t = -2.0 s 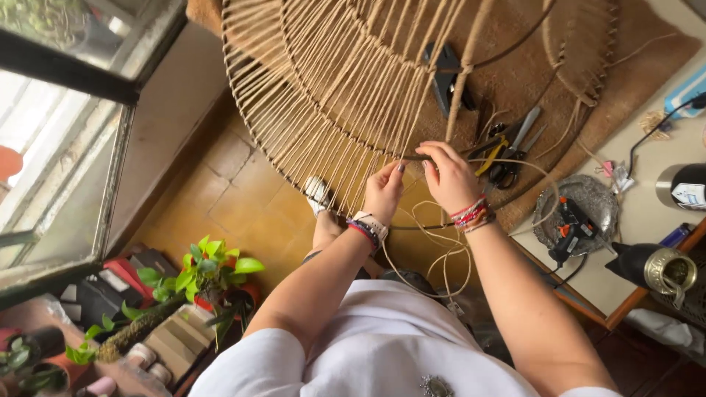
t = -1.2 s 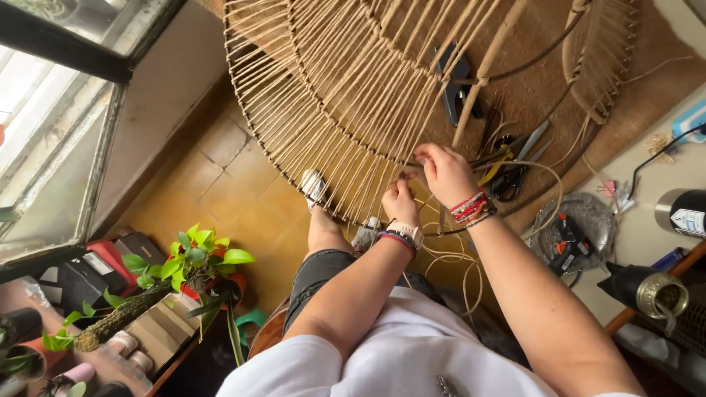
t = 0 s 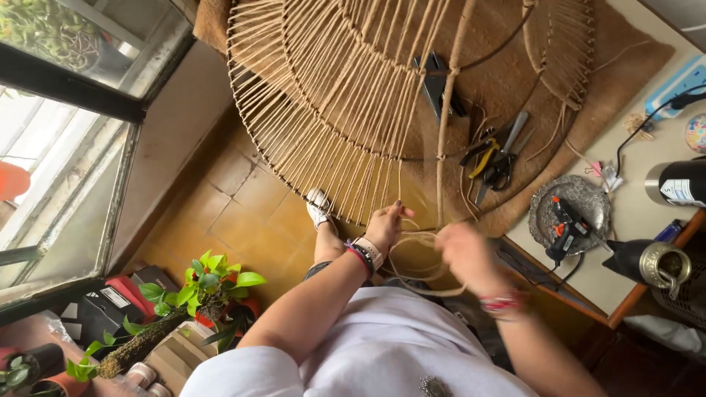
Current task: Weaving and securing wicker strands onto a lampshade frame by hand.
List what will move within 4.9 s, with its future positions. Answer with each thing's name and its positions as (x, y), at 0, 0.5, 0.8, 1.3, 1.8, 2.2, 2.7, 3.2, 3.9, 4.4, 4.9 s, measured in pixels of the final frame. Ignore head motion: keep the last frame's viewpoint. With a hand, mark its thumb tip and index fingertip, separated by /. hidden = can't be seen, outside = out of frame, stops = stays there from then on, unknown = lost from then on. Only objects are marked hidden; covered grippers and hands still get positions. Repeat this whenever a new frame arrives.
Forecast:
long tan wicker strand: (417, 237) (430, 235) (412, 239) (414, 243) (422, 233) (408, 210) (406, 227) (444, 253) (418, 250) (420, 252) (415, 248)
left hand: (397, 203)/(410, 215) (413, 224)/(398, 226) (406, 206)/(402, 227) (409, 207)/(410, 231) (404, 216)/(416, 226) (408, 228)/(398, 232) (400, 208)/(408, 226) (397, 230)/(389, 230) (416, 222)/(413, 226) (413, 219)/(410, 223) (400, 205)/(403, 227)
right hand: (456, 244)/(449, 248) (474, 202)/(471, 205) (417, 247)/(409, 252) (419, 252)/(413, 254) (429, 260)/(427, 264) (440, 176)/(426, 169) (421, 254)/(420, 253) (472, 227)/(464, 233) (428, 255)/(418, 257) (430, 258)/(430, 269) (425, 260)/(422, 267)

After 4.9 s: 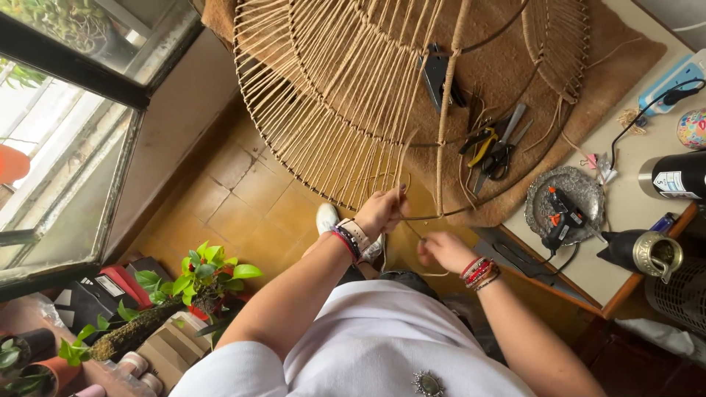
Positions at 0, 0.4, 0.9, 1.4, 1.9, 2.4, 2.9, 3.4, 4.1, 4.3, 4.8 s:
long tan wicker strand: (413, 229) (431, 235) (400, 218) (389, 215) (392, 207) (404, 253) (413, 241) (413, 250) (390, 264) (430, 251) (407, 249)
left hand: (399, 186)/(401, 209) (382, 196)/(385, 195) (387, 214)/(395, 218) (386, 221)/(391, 229) (385, 184)/(391, 190) (378, 241)/(395, 242) (393, 252)/(385, 263) (390, 255)/(383, 257) (389, 255)/(389, 258) (393, 263)/(390, 264) (391, 261)/(382, 259)
right hand: (422, 242)/(419, 249) (451, 204)/(445, 205) (420, 241)/(411, 237) (410, 220)/(403, 217) (392, 205)/(392, 203) (399, 287)/(393, 286) (402, 268)/(399, 262) (409, 264)/(401, 253) (403, 278)/(398, 275) (405, 272)/(396, 266) (414, 269)/(405, 258)

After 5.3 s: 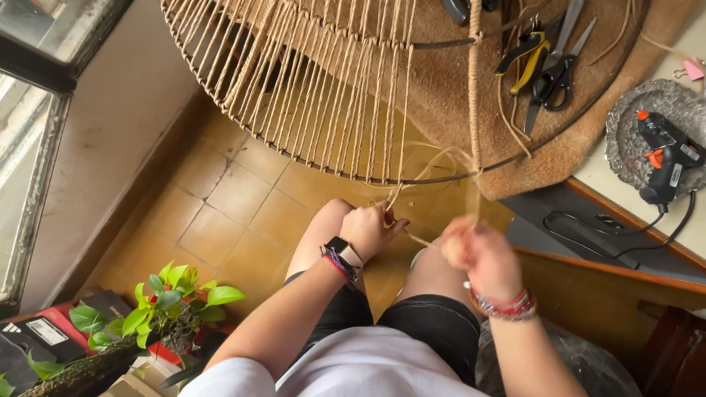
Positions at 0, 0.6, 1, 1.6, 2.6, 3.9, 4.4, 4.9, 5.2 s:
long tan wicker strand: (421, 240) (412, 244) (408, 233) (430, 215) (403, 110) (458, 69) (460, 94) (427, 95) (415, 90)
left hand: (406, 225)/(387, 225) (406, 224)/(397, 236) (408, 229)/(405, 228) (394, 214)/(401, 223) (403, 67)/(412, 37) (418, 95)/(424, 107) (432, 152)/(397, 147) (435, 159)/(403, 151) (380, 117)/(412, 143)
right hand: (455, 251)/(442, 244) (433, 261)/(421, 262) (434, 261)/(422, 258) (433, 271)/(425, 268) (415, 14)/(402, 20) (528, 26)/(510, 47) (468, 93)/(444, 90) (508, 56)/(470, 62) outside/(439, 4)

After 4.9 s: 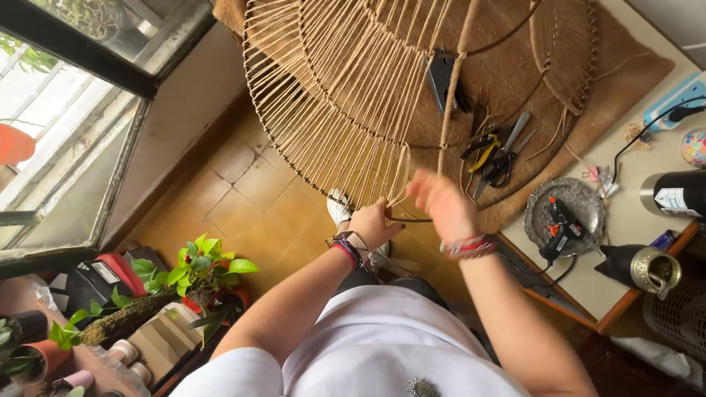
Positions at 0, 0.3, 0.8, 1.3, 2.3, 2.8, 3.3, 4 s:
long tan wicker strand: (402, 193) (397, 186) (431, 169) (427, 187) (424, 231) (438, 243) (424, 229) (394, 154)
left hand: (400, 226)/(386, 214) (377, 191)/(393, 206) (406, 220)/(401, 216) (407, 230)/(391, 222) (389, 223)/(377, 205) (390, 228)/(381, 210) (388, 233)/(381, 209) (382, 174)/(387, 158)
right hand: (440, 189)/(423, 185) (425, 159)/(413, 154) (424, 194)/(409, 188) (425, 207)/(413, 206) (447, 195)/(430, 196) (434, 213)/(418, 208) (449, 183)/(431, 173) (414, 131)/(406, 131)

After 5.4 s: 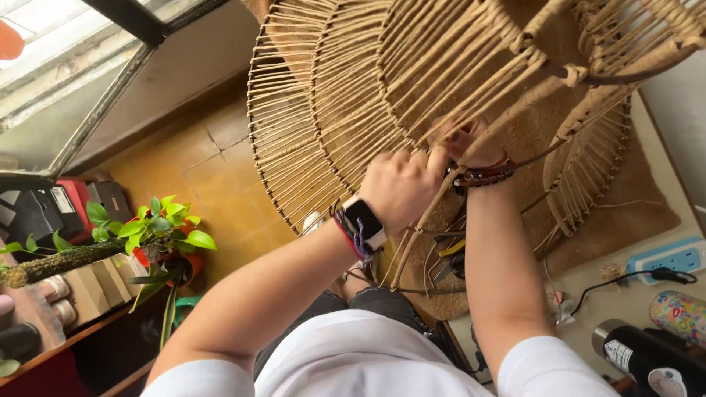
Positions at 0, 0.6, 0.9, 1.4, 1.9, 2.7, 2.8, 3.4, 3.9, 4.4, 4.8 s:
long tan wicker strand: (425, 210) (441, 194) (414, 228) (400, 268) (372, 266) (365, 301) (393, 294) (376, 359) (378, 321) (379, 310) (384, 333)
left hand: (427, 165)/(436, 139) (443, 161)/(445, 150) (387, 251)/(383, 245) (371, 275)/(367, 278) (380, 277)/(376, 262) (377, 274)/(377, 277) (378, 283)/(367, 269) (364, 294)/(358, 268) (363, 290)/(360, 272) (370, 294)/(369, 274) (370, 281)/(364, 256)
right hand: (452, 139)/(448, 141) (484, 165)/(486, 156) (483, 162)/(479, 163) (464, 210)/(442, 203) (393, 283)/(385, 270) (364, 322)/(364, 312) (373, 309)/(374, 288) (427, 334)/(399, 320) (395, 322)/(380, 315) (389, 325)/(382, 317) (438, 338)/(411, 327)

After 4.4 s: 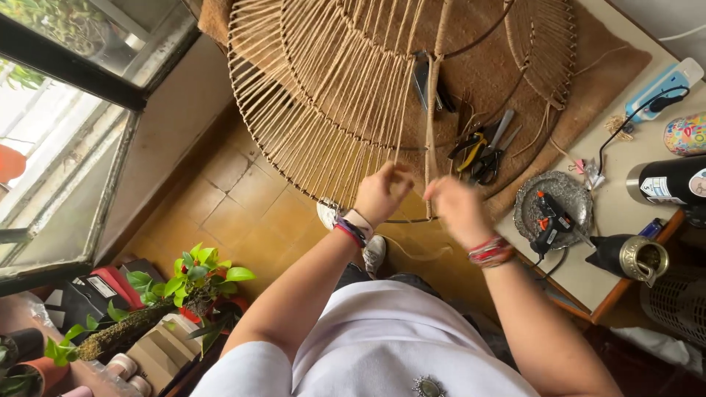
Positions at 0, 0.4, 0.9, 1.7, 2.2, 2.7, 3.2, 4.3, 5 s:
long tan wicker strand: (425, 193) (437, 196) (407, 216) (400, 165) (409, 195) (447, 236) (419, 217) (408, 227) (382, 229)
left hand: (411, 182)/(404, 172) (407, 176)/(393, 158) (385, 195)/(391, 169) (399, 178)/(394, 153) (414, 182)/(414, 165) (389, 195)/(399, 202) (396, 220)/(384, 221) (396, 220)/(390, 224) (402, 209)/(393, 228)
right hand: (438, 197)/(429, 196) (481, 155)/(454, 148) (421, 219)/(420, 214) (394, 143)/(401, 143) (418, 135)/(420, 125) (474, 202)/(459, 204) (444, 172)/(430, 161) (435, 211)/(428, 217) (412, 230)/(401, 226)

